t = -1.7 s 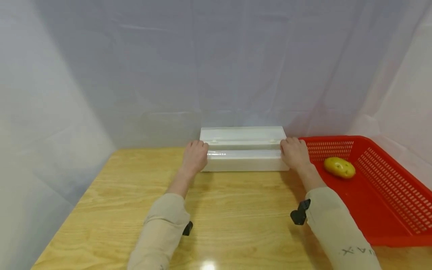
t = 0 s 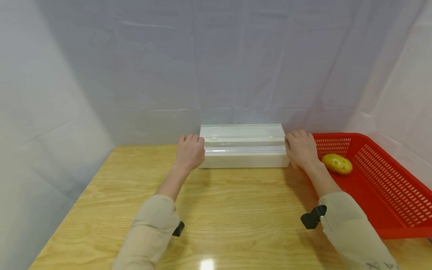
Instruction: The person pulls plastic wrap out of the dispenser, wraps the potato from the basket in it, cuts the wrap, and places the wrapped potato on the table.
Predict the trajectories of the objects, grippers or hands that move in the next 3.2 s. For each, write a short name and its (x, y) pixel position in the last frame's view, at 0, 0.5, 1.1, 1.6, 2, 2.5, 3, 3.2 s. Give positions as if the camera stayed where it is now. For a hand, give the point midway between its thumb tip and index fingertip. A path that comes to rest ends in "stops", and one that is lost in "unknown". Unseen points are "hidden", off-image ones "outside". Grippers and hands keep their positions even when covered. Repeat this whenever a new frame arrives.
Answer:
left hand: (194, 145) (193, 146) (192, 149) (191, 152) (191, 154) (192, 158) stops
right hand: (279, 140) (279, 141) (281, 142) (282, 146) (284, 149) (285, 153) (290, 154) (291, 154)

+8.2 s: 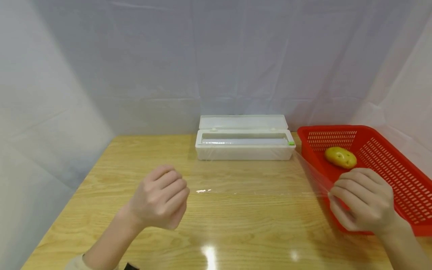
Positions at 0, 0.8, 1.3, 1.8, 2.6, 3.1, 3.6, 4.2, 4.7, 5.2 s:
clear plastic wrap: (251, 170) (249, 172) (247, 174) (247, 177) (247, 185) (246, 188) stops
left hand: (178, 191) (177, 190) (180, 190) (187, 198) (191, 215) (193, 222) (195, 227) (197, 223) (197, 189) (193, 157)
right hand: (323, 193) (314, 192) (302, 190) (293, 198) (287, 220) (284, 224) (284, 224) (286, 223) (287, 215) (289, 193)

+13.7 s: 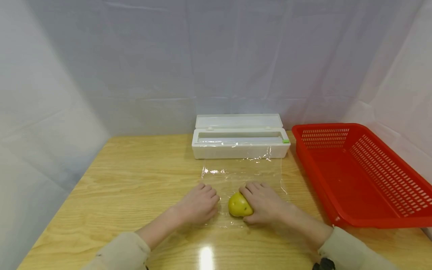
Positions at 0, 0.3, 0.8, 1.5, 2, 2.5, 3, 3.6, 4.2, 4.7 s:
left hand: (213, 202) (212, 211) (208, 221) (203, 219) (202, 213) (201, 212) (202, 211) (201, 211) (202, 206) (231, 204)
right hand: (235, 202) (241, 201) (261, 207) (271, 216) (274, 213) (269, 209) (240, 217) (237, 209) (235, 199) (234, 199)

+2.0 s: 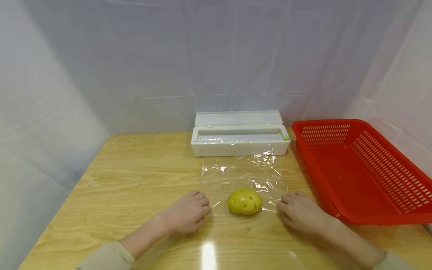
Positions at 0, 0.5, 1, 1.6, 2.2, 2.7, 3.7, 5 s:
left hand: (201, 212) (201, 210) (202, 209) (201, 209) (202, 204) (231, 202) (231, 196) (230, 193)
right hand: (274, 210) (269, 206) (240, 215) (237, 207) (235, 197) (234, 197) (243, 198) (242, 192)

